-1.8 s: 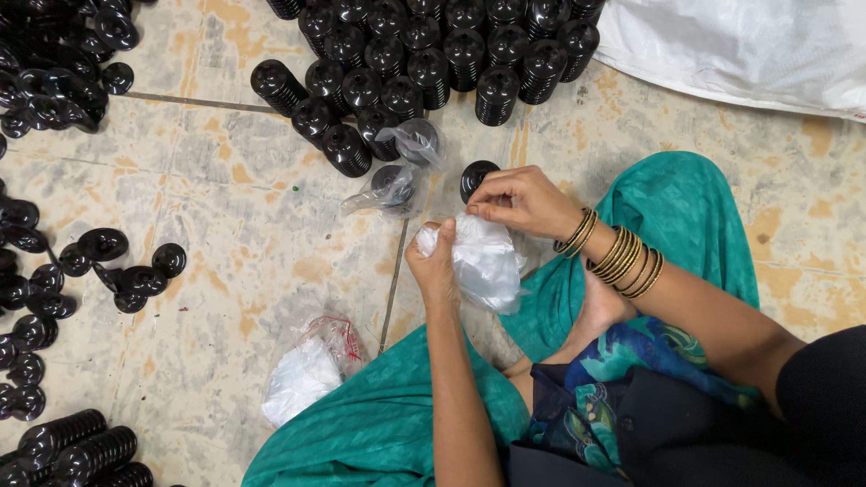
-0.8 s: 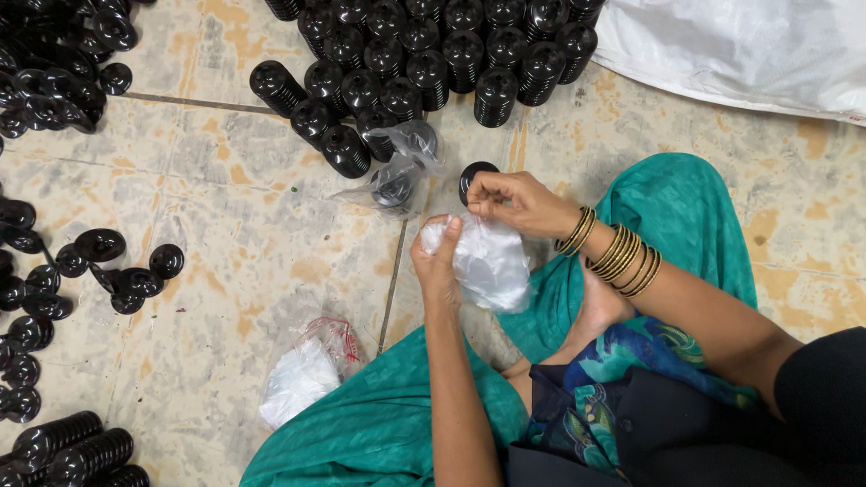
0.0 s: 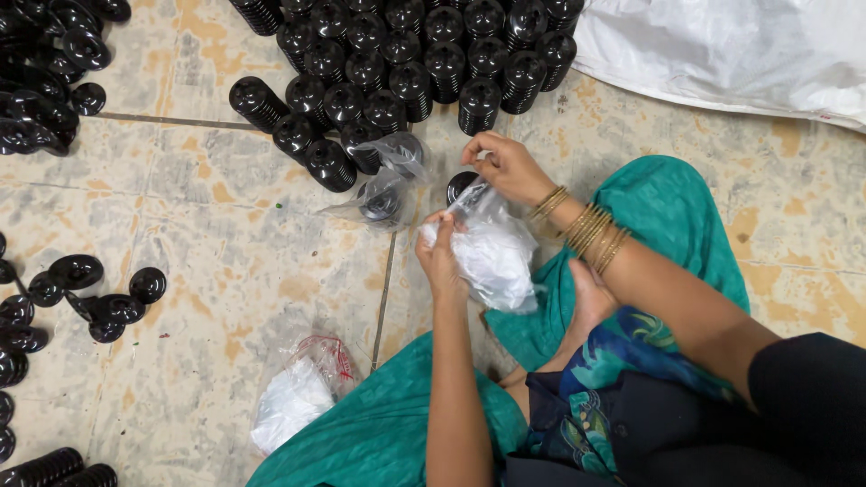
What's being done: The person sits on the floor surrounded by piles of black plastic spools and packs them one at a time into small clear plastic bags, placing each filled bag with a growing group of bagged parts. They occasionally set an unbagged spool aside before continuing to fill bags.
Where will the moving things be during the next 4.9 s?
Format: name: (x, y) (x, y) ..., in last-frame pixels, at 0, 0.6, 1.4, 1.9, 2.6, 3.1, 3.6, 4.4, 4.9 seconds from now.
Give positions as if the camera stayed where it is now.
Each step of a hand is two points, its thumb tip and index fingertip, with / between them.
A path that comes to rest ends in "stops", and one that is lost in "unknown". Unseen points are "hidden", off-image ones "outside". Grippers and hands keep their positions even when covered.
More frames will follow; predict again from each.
bundle of clear plastic bags: (490, 257) (468, 250) (468, 264) (470, 277) (463, 284) (467, 271) (492, 279) (484, 276) (485, 280)
black ribbed plastic spool: (463, 189) (463, 189) (452, 217) (458, 220) (426, 191) stops
black ribbed plastic spool: (479, 106) (479, 106) (479, 106) (479, 106) (479, 106) (474, 194) stops
small clear plastic bag: (476, 203) (454, 197) (454, 216) (465, 220) (426, 180) (424, 191) stops
left hand: (447, 215)/(448, 214) (424, 198)/(428, 207) (427, 213)/(429, 216) (434, 232)/(432, 226) (418, 238)/(411, 236) (429, 237)/(427, 243) (455, 236)/(447, 232) (436, 225)/(433, 236) (443, 228)/(433, 246)
right hand: (480, 168)/(465, 162) (468, 182)/(455, 179) (470, 196)/(456, 188) (475, 208)/(454, 196) (446, 187)/(436, 139) (480, 216)/(467, 181) (465, 237)/(471, 227) (463, 232)/(474, 223) (462, 243)/(454, 221)

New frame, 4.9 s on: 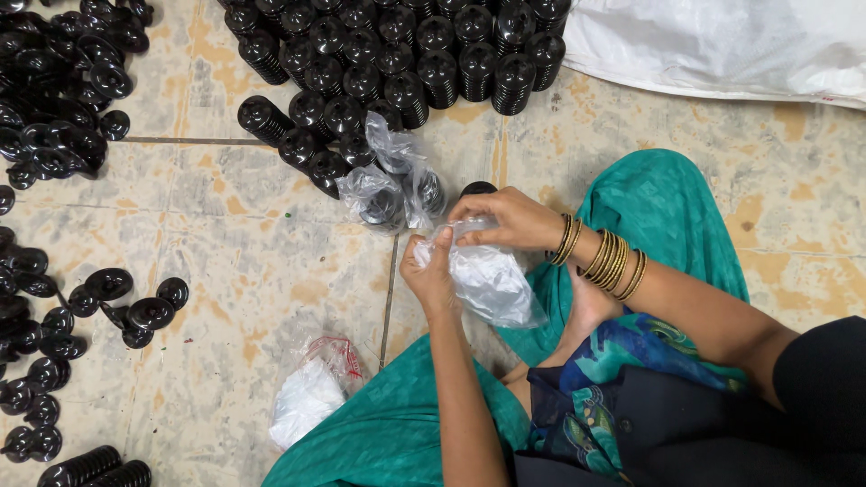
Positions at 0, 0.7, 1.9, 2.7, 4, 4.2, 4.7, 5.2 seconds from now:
bundle of clear plastic bags: (487, 277) (490, 279) (497, 299) (501, 267) (504, 283) (496, 284) (497, 312) (488, 314)
black ribbed plastic spool: (478, 195) (478, 195) (478, 195) (481, 209) (437, 150) stops
black ribbed plastic spool: (513, 84) (513, 84) (513, 84) (513, 84) (510, 87) (513, 96) (496, 169) (496, 169)
small clear plastic bag: hidden hidden (506, 229) (499, 223) (441, 153) stops
small clear plastic bag: hidden hidden hidden hidden (501, 216) (521, 199) (537, 277) (535, 226)
left hand: (446, 228)/(436, 246) (443, 232)/(445, 230) (463, 239)/(463, 234) (456, 222)/(454, 225) (470, 246)/(452, 220) (464, 244)/(449, 221) (468, 257)/(465, 256) (464, 244)/(471, 247)
right hand: (462, 242)/(454, 221) (464, 225)/(460, 219) (479, 173)/(479, 185) (491, 187)/(488, 182) (503, 112)/(503, 69) (507, 116)/(512, 65) (500, 220)/(506, 174) (515, 206)/(504, 200)

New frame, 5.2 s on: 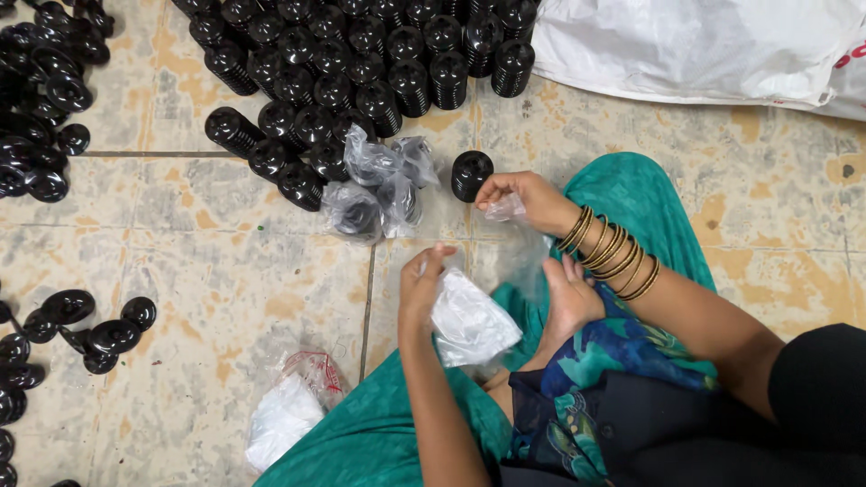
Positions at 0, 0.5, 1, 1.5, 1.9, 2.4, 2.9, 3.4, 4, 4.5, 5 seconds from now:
bundle of clear plastic bags: (470, 319) (477, 301) (455, 291) (467, 308) (470, 307) (471, 312) (471, 299) (452, 293) (476, 307) stops
small clear plastic bag: (511, 230) (517, 265) (479, 256) (502, 288) (512, 293) (489, 261) (481, 248) (456, 246) (475, 253) (470, 256) (463, 259)
left hand: (443, 250)/(451, 253) (440, 245)/(442, 235) (400, 261)/(401, 250) (398, 271)/(421, 277) (407, 263)/(427, 271) (444, 249)/(435, 226) (448, 244)/(428, 227) (407, 248)/(387, 235) (452, 239)/(453, 232) (449, 240)/(464, 251) (433, 237)/(445, 248)
right hand: (491, 210)/(480, 205) (471, 247)/(446, 229) (496, 250)/(470, 241) (471, 281)/(451, 271) (467, 261)/(446, 242) (467, 244)/(466, 233) (466, 223)/(462, 223) (479, 241)/(474, 233) (472, 261)/(458, 227) (464, 236)/(479, 237) (469, 246)/(453, 233)

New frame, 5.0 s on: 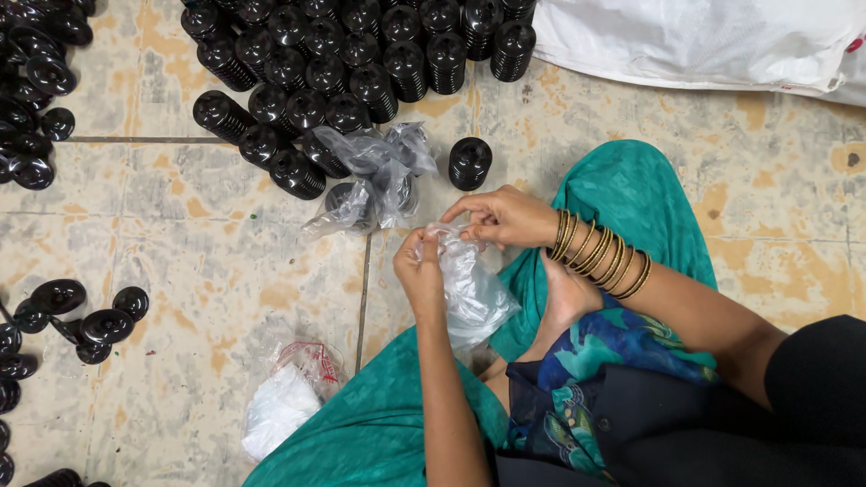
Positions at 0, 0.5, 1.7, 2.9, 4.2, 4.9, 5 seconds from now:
bundle of clear plastic bags: (471, 294) (473, 291) (477, 290) (506, 247) (498, 278) (498, 303) (497, 301)
black ribbed plastic spool: (470, 162) (470, 162) (470, 162) (470, 162) (478, 210) (473, 229) (466, 232)
small clear plastic bag: (460, 249) (462, 248) (464, 252) (508, 171) (498, 220) (483, 231) (472, 239)
left hand: (430, 227)/(443, 237) (445, 224)/(440, 238) (440, 227)/(437, 236) (451, 189)/(458, 186) (454, 226)/(449, 226) (455, 244)/(442, 237) (448, 245)/(436, 234)
right hand: (466, 236)/(450, 222) (464, 231)/(460, 228) (459, 242)/(459, 233) (472, 129)/(473, 125) (495, 190)/(481, 178) (481, 216)/(473, 207) (484, 216)/(469, 211)

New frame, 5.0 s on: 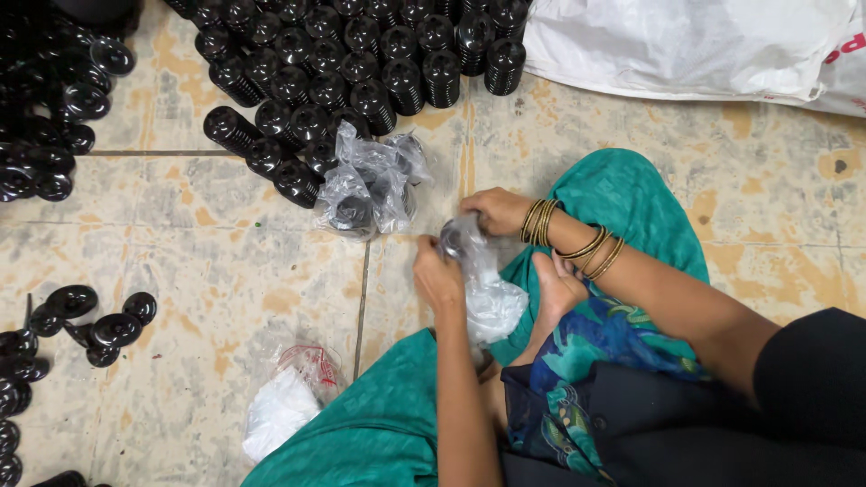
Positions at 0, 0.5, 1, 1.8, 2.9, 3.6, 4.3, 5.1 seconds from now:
bundle of clear plastic bags: (494, 307) (478, 308) (389, 294) (417, 333) (363, 365) stops
black ribbed plastic spool: (463, 239) (459, 250) (474, 238) (462, 244) (417, 246) (421, 254) (429, 252) (429, 267)
small clear plastic bag: (470, 246) (462, 252) (472, 231) (457, 237) (426, 252) (429, 263) (426, 253) (429, 264)
left hand: (446, 253)/(435, 242) (422, 234)/(416, 234) (339, 260)/(325, 253) (386, 348)/(387, 345) (406, 262)/(411, 265) (426, 274)/(400, 255) (423, 271)/(404, 249) (396, 287)/(403, 267)
right hand: (482, 224)/(467, 220) (464, 218)/(453, 216) (459, 195)/(469, 204) (460, 221)/(467, 228) (448, 258)/(430, 243) (458, 273)/(449, 261) (450, 262)/(442, 260) (458, 246)/(445, 239)

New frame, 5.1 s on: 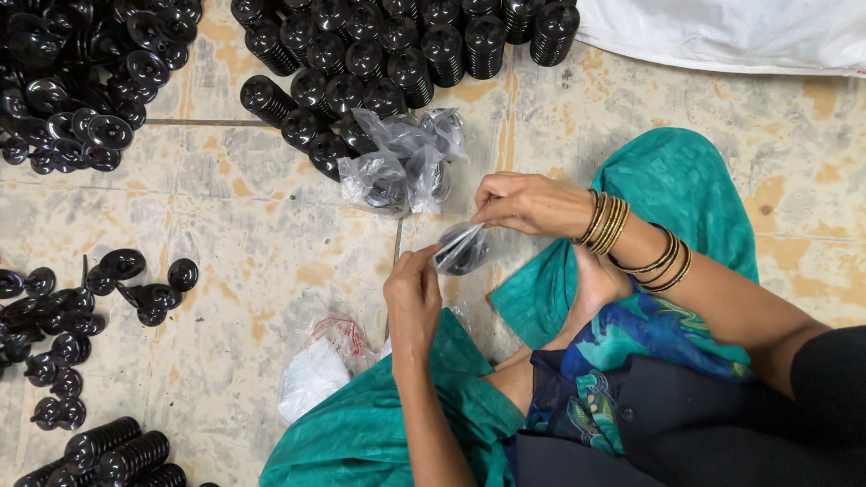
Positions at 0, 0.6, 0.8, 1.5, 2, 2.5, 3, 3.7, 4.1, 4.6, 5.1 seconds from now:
black ribbed plastic spool: (463, 250) (436, 205) (484, 300) (444, 279) (474, 272) (490, 296) (452, 311) (466, 283) (468, 279) (468, 274) (473, 256)
small clear plastic bag: (461, 246) (435, 204) (476, 291) (441, 273) (472, 267) (490, 294) (455, 315) (465, 279) (467, 276) (465, 272) (463, 252)
left hand: (427, 268)/(435, 248) (402, 243)/(415, 273) (409, 269)/(417, 287) (418, 261)/(432, 265) (451, 261)/(458, 255) (423, 281)/(436, 285) (412, 265)/(421, 261) (450, 256)/(458, 257) (443, 252)/(450, 255) (446, 257)/(454, 254) (427, 257)/(435, 268)
right hand: (493, 229)/(479, 221) (472, 244)/(471, 247) (480, 232)/(476, 235) (470, 291)/(470, 284) (463, 255)/(459, 252) (495, 230)/(482, 224) (491, 273)/(485, 265) (470, 263)/(464, 259) (466, 261)/(464, 256) (463, 261)/(456, 255) (470, 235)/(469, 230)

